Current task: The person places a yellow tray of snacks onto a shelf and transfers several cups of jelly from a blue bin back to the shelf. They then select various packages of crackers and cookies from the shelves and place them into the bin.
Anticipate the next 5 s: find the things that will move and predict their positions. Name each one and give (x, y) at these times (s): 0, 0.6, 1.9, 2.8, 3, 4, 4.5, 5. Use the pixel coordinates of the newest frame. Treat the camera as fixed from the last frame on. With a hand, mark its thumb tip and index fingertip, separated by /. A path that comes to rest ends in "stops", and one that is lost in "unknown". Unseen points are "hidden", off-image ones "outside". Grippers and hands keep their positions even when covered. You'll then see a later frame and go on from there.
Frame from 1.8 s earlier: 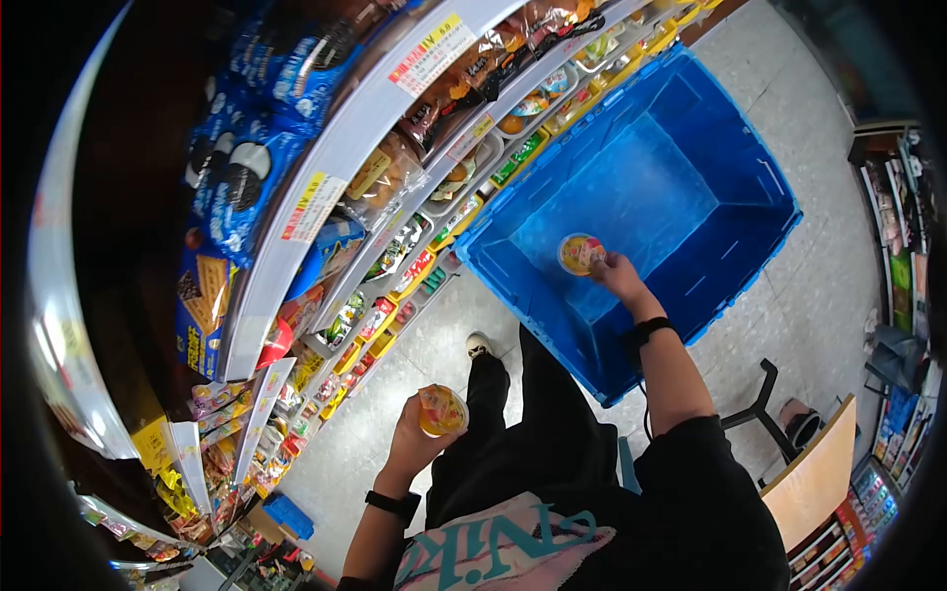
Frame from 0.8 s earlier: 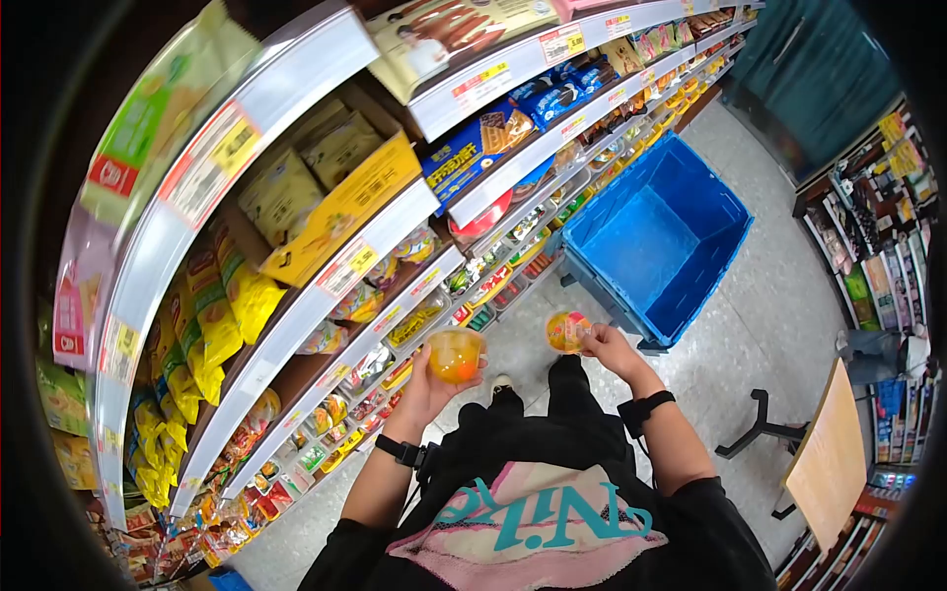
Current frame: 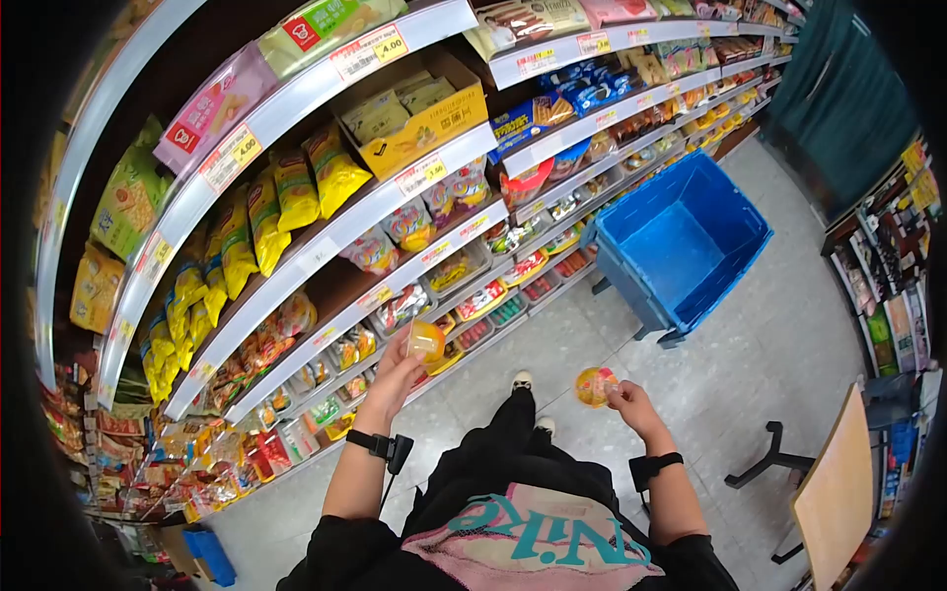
orange jelly cup: (425, 343) (338, 277) (280, 326) hidden hidden hidden hidden hidden
orange jelly cup: (596, 387) (565, 396) (450, 365) (344, 294) (339, 289) stops
left hand: (422, 356)/(414, 323) (354, 303)/(333, 279) (366, 330)/(352, 292) (341, 323)/(320, 290) (336, 309)/(317, 279) (345, 304)/(321, 269) stops
right hand: (606, 389)/(615, 402) (575, 405)/(580, 412) (449, 367)/(470, 375) (451, 365)/(455, 365) (469, 367)/(472, 371) (490, 374)/(489, 374) stops

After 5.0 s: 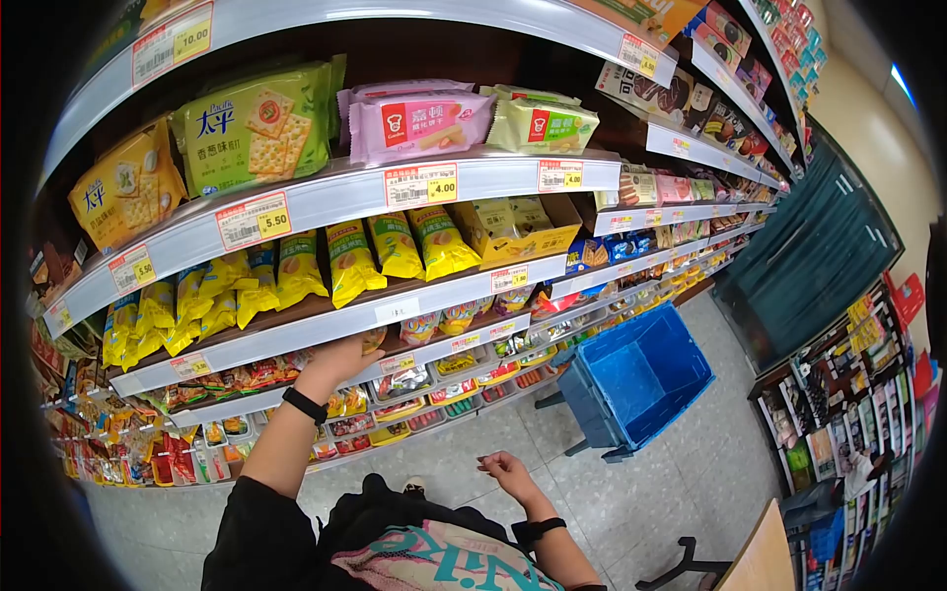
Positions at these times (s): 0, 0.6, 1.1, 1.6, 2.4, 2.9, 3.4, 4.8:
left hand: (382, 355)/(368, 318) (365, 363)/(378, 328) (384, 363)/(362, 320) (384, 359)/(361, 330) (390, 337)/(365, 317) (377, 335)/(356, 318) (336, 342)/(326, 320) (379, 369)/(364, 327)

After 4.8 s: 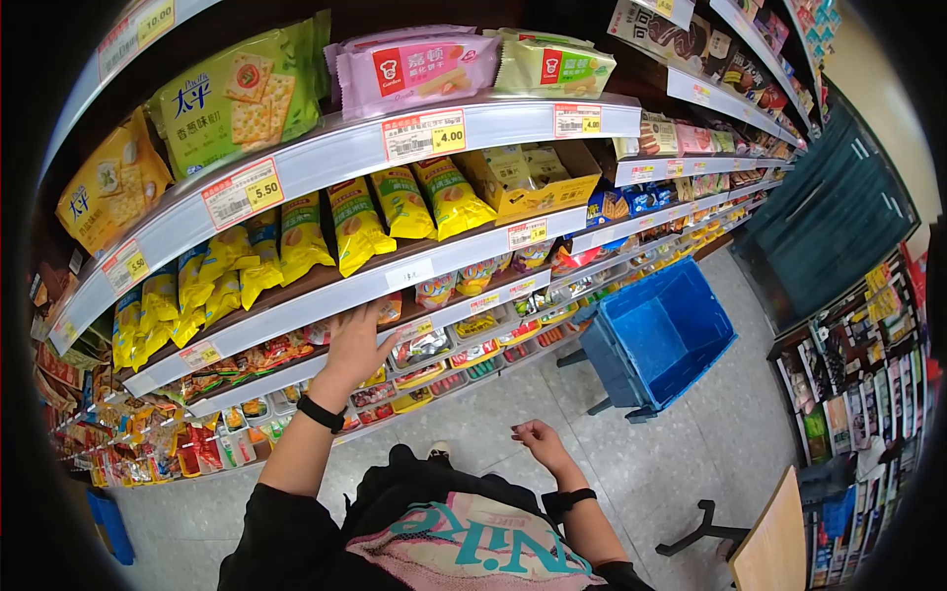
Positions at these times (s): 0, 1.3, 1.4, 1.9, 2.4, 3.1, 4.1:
orange jelly cup: (385, 309) (388, 308) (389, 307) (376, 304) (375, 306) (370, 303) (414, 308)
left hand: (395, 337)/(376, 295) (407, 286)/(389, 265) (408, 285)/(386, 264) (394, 276)/(374, 258) (392, 275)/(369, 261) (383, 291)/(369, 268) (568, 421)/(573, 410)
right hand: (519, 429)/(516, 432) (556, 444)/(554, 444) (566, 447)/(564, 447) (596, 458)/(593, 458) (603, 460)/(599, 460) (616, 460)/(612, 461) (653, 480)/(648, 482)

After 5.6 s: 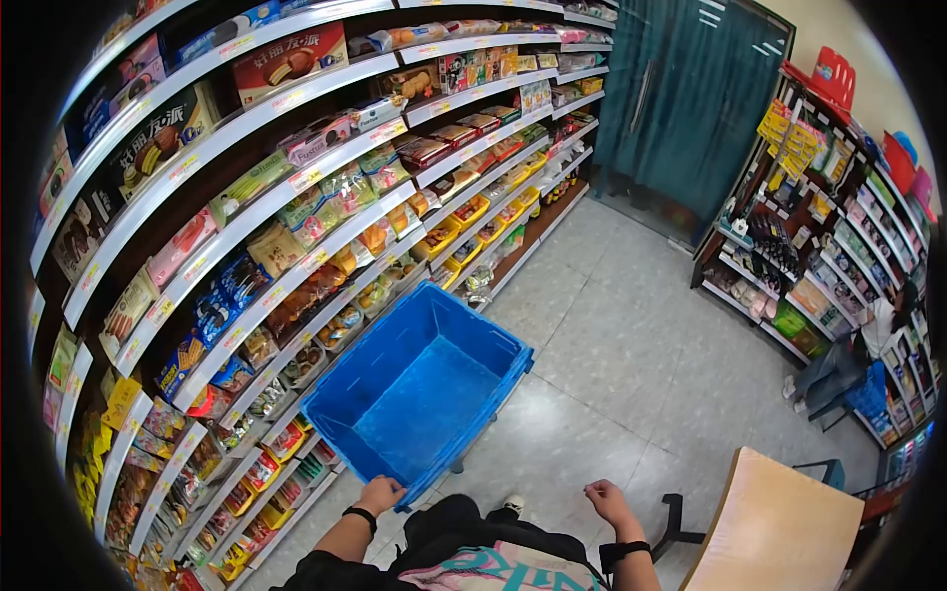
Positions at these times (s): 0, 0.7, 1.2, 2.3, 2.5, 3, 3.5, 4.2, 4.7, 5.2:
red rice cracker bag: (481, 163) (481, 163) (481, 163) (481, 163) (481, 163) (481, 163) hidden hidden hidden (505, 158)
red rice cracker bag: (507, 148) (507, 148) (507, 148) (507, 148) (507, 148) (507, 148) hidden hidden (521, 145) (537, 149)
left hand: (406, 493)/(399, 491) (448, 416)/(440, 419) (509, 320)/(506, 325) (536, 210)/(539, 222) (535, 190)/(531, 199) (488, 173)/(468, 168) (481, 172)/(469, 172) (464, 172)/(455, 174) (465, 178)/(458, 180) (490, 162)/(476, 164)
right hand: (586, 489)/(589, 490) (638, 430)/(638, 434) (658, 364)/(659, 370) (632, 241)/(632, 244) (629, 240)/(629, 244) (612, 205)/(613, 210) (533, 147)/(531, 145) (516, 148)/(513, 143) (525, 139)/(524, 139) (560, 151)/(560, 154)

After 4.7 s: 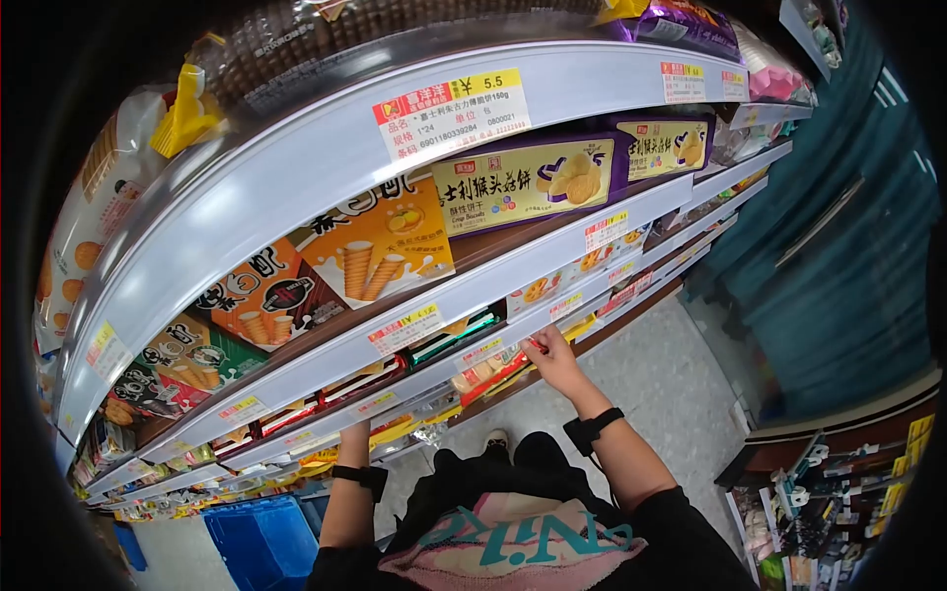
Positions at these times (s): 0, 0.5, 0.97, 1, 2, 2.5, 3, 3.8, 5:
red rice cracker bag: hidden (419, 422) (479, 502) (483, 509) (304, 572) (286, 555) (315, 540) stops
red rice cracker bag: (491, 374) (517, 402) (584, 482) (584, 487) (342, 579) (303, 569) (300, 533) stops
cream and brown cookie box: (318, 433) (318, 433) (318, 433) (318, 433) (318, 433) (318, 433) (318, 433) (318, 433) (334, 420)
left hand: (364, 392)/(358, 383) (383, 424)/(364, 407) (450, 515)/(427, 486) (455, 522)/(433, 492) outside/(296, 572) (285, 562)/(272, 554) (316, 550)/(291, 536) (296, 546)/(293, 538) (322, 446)/(304, 417)
right hand: (523, 344)/(528, 329) (574, 416)/(577, 412) (625, 506)/(630, 499) (626, 511)/(630, 505) (414, 586)/(410, 571) outside/(415, 585) outside (434, 588)/(438, 580) (564, 557)/(565, 551)

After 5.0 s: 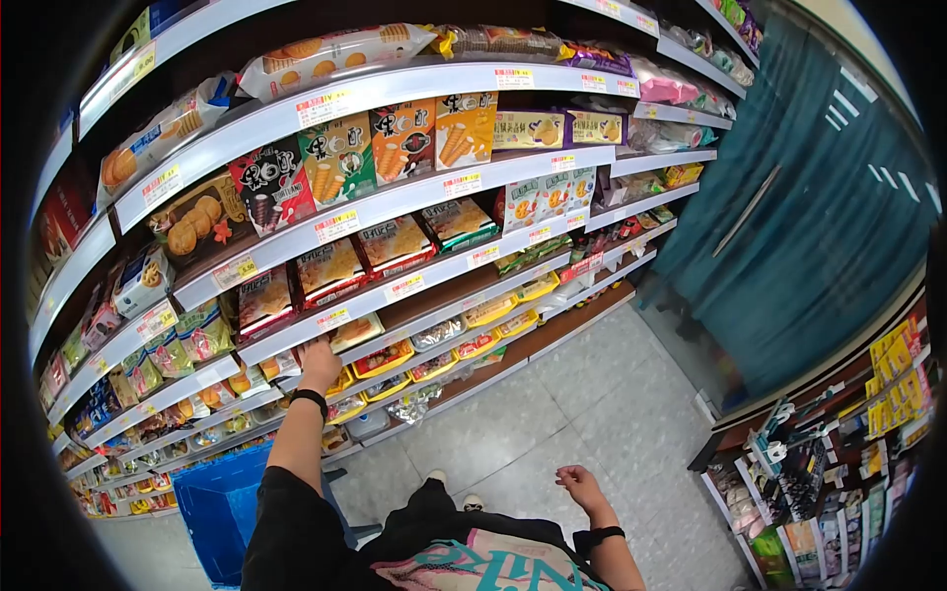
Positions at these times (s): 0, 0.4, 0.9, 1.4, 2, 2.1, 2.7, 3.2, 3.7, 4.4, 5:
cream and brown cookie box: (349, 335) (380, 333) (470, 470) (374, 479) (287, 531) (295, 537) (314, 500) (292, 494) hidden hidden hidden
left hand: (335, 359)/(322, 331) (366, 361)/(356, 328) (446, 490)/(449, 453) (369, 514)/(348, 490) (294, 538)/(289, 542) (301, 537)/(300, 541) (323, 526)/(307, 520) (298, 502)/(280, 487) (435, 440)/(427, 419) (526, 292)/(523, 277) (526, 259)/(519, 258)
right hand: (560, 473)/(559, 472) (530, 456)/(531, 455) (488, 463)/(492, 461) (467, 486)/(463, 488) (421, 538)/(425, 531) (422, 547)/(427, 540) (453, 568)/(461, 561) (482, 527)/(486, 521) (564, 492)/(565, 488) (615, 446)/(614, 446) (596, 342)/(595, 343)

